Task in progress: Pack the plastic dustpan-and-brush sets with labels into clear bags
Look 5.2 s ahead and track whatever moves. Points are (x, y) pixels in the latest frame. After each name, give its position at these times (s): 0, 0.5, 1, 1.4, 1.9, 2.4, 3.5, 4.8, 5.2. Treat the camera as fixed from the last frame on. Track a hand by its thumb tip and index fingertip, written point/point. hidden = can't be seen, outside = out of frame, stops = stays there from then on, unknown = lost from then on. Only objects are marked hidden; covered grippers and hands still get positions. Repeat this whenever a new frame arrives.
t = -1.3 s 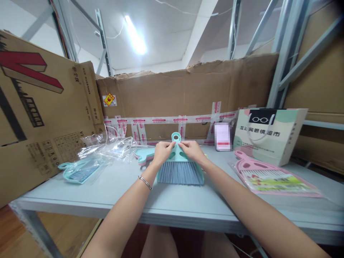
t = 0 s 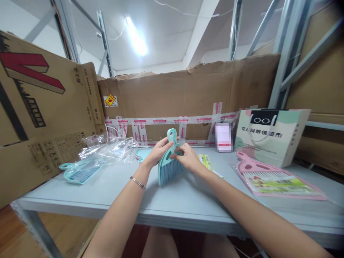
teal plastic dustpan: (168, 162) (165, 167) (164, 158) (169, 158) (169, 159) (174, 159) (174, 158) (174, 161) (171, 151)
teal hand brush: (171, 161) (169, 165) (170, 155) (170, 158) (170, 159) (174, 159) (174, 158) (173, 159) (169, 148)
yellow-green paper label: (205, 161) (205, 161) (205, 161) (205, 161) (205, 161) (205, 161) (205, 161) hidden (183, 142)
left hand: (174, 142)/(177, 136) (169, 144)/(174, 140) (166, 140)/(170, 137) (173, 144)/(174, 140) (176, 145)/(175, 138) (175, 144)/(175, 140) (175, 142)/(176, 139) (170, 149)/(169, 152) (162, 140)/(169, 145)
right hand: (170, 154)/(174, 153) (167, 156)/(172, 155) (171, 149)/(175, 150) (171, 149)/(177, 153) (172, 149)/(176, 154) (176, 144)/(173, 141) (178, 142)/(175, 139) unknown

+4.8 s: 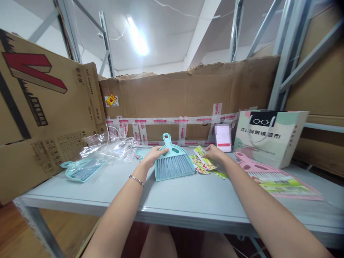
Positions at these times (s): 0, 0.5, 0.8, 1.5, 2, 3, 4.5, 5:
teal plastic dustpan: (173, 161) (171, 151) (169, 145) (171, 143) (174, 145) (170, 151) (174, 150) (172, 153)
teal hand brush: (173, 158) (169, 148) (168, 142) (170, 140) (172, 142) (169, 148) (173, 147) (172, 150)
yellow-green paper label: hidden (182, 142) (175, 146) (175, 145) (177, 146) (173, 149) stops
clear plastic bag: (117, 148) (117, 148) (117, 148) (117, 148) (114, 148) (162, 136) (172, 144) (172, 149)
left hand: (170, 149)/(169, 151) (162, 140)/(169, 145) (157, 135)/(170, 139) (170, 146)/(167, 139) (137, 139)/(131, 136) (159, 143)/(161, 144) (166, 152)/(165, 150) (161, 154)/(161, 152)

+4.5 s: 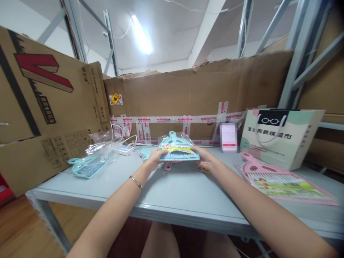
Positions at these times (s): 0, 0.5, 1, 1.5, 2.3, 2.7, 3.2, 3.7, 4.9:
yellow-green paper label: (178, 150) (175, 150) (172, 150) (174, 160) (177, 158) (178, 157) (181, 155) (178, 154) (177, 151)
clear plastic bag: (176, 143) (175, 148) (174, 148) (174, 148) (175, 149) (176, 149) stops
left hand: (169, 151)/(169, 149) (164, 152)/(165, 150) (165, 155)/(160, 150) (168, 156)/(160, 153) (170, 154)/(161, 151) (176, 165)/(161, 149) (172, 159)/(172, 159) (166, 153)/(167, 155) (166, 151)/(164, 153)
right hand: (188, 149)/(188, 147) (188, 153)/(185, 148) (186, 155)/(185, 152) (186, 162)/(184, 155) (186, 156)/(185, 154) (188, 154)/(186, 154) (186, 153)/(186, 155) (187, 154)/(186, 155) (187, 156)/(183, 147)

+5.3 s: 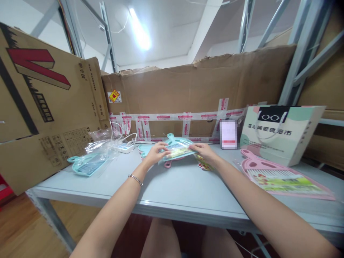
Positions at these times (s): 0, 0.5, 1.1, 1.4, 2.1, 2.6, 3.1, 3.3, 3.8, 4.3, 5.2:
teal plastic dustpan: (176, 148) (176, 131) (176, 137) (178, 142) (278, 157) (272, 166) (277, 166) stops
teal hand brush: (175, 146) (175, 129) (176, 136) (178, 140) (275, 152) (270, 162) (274, 163) stops
yellow-green paper label: (177, 153) (176, 141) (175, 150) (177, 153) (283, 168) (275, 177) (282, 174) stops
clear plastic bag: (176, 147) (176, 132) (176, 138) (178, 143) (279, 159) (273, 168) (280, 169) stops
teal plastic dustpan: (145, 149) (145, 149) (145, 149) (145, 149) (145, 149) (145, 149) (148, 147) (149, 146) (165, 135) (198, 151) (200, 163)
left hand: (170, 152)/(168, 153) (164, 142)/(163, 143) (166, 146)/(158, 138) (167, 151)/(160, 142) (165, 140)/(164, 143) (150, 134)/(151, 137) (165, 149)/(164, 150) (164, 149)/(163, 151) (162, 142)/(162, 142) (172, 143)/(176, 147) (163, 155)/(166, 152)
right hand: (187, 146)/(187, 148) (190, 141)/(188, 138) (187, 147)/(189, 138) (185, 149)/(189, 141) (293, 160)/(293, 157) (287, 166)/(293, 156) (217, 143)/(205, 135) (199, 152)/(186, 147) (204, 155)/(194, 151) (205, 135)/(209, 128) (199, 149)/(198, 147)

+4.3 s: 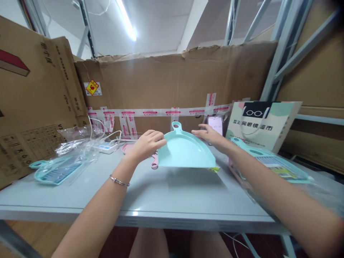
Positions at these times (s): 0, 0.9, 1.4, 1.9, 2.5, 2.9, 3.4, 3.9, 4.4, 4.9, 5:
teal plastic dustpan: (184, 152) (186, 163) (186, 161) (184, 157) (171, 165) (169, 166) (168, 169) (174, 166) stops
teal hand brush: (161, 147) (160, 147) (159, 139) (129, 132) (166, 162) (165, 163) (166, 165) (173, 161) stops
left hand: (158, 142)/(162, 146) (150, 155)/(153, 151) (147, 135)/(146, 135) (102, 117)/(104, 122) (161, 130)/(158, 133) (163, 130)/(161, 132) (164, 130)/(163, 134) (170, 143)/(170, 150) (172, 143)/(169, 152) (175, 141)/(174, 144) (175, 142)/(173, 143)
right hand: (193, 132)/(198, 124) (187, 147)/(186, 145) (187, 146)/(187, 145) (189, 143)/(189, 143) (172, 141)/(167, 145) (166, 151)/(162, 149) (166, 149)/(161, 152) (174, 145)/(170, 148) (176, 141)/(172, 147) (174, 142)/(177, 151) (174, 142)/(179, 152)

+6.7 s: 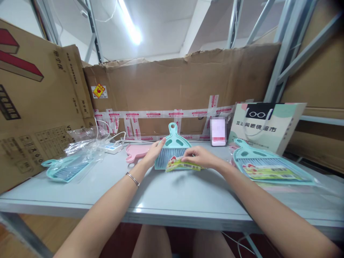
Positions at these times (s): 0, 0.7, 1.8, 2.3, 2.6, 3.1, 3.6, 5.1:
teal plastic dustpan: (175, 151) (178, 150) (179, 144) (177, 145) (178, 145) (174, 150) (177, 150) (183, 144)
teal hand brush: (174, 149) (177, 147) (176, 140) (175, 142) (175, 141) (171, 146) (175, 146) (181, 141)
yellow-green paper label: (183, 164) (178, 156) (184, 141) (183, 142) (184, 141) (182, 145) (184, 144) (186, 144)
clear plastic bag: (84, 142) (84, 142) (84, 142) (84, 140) (87, 135) (103, 112) (166, 118) (177, 128)
left hand: (167, 138)/(170, 143) (175, 151)/(171, 142) (100, 151)/(96, 143) (88, 146)/(77, 144) (91, 145)/(90, 135) (114, 125)/(112, 129) (158, 136)/(158, 140) (169, 157)/(174, 155)
right hand: (183, 159)/(187, 163) (183, 150)/(192, 145) (181, 144)/(182, 140) (180, 145)/(181, 140) (181, 144)/(181, 140) (178, 147)/(175, 143) (179, 147)/(177, 144) (182, 146)/(183, 142)

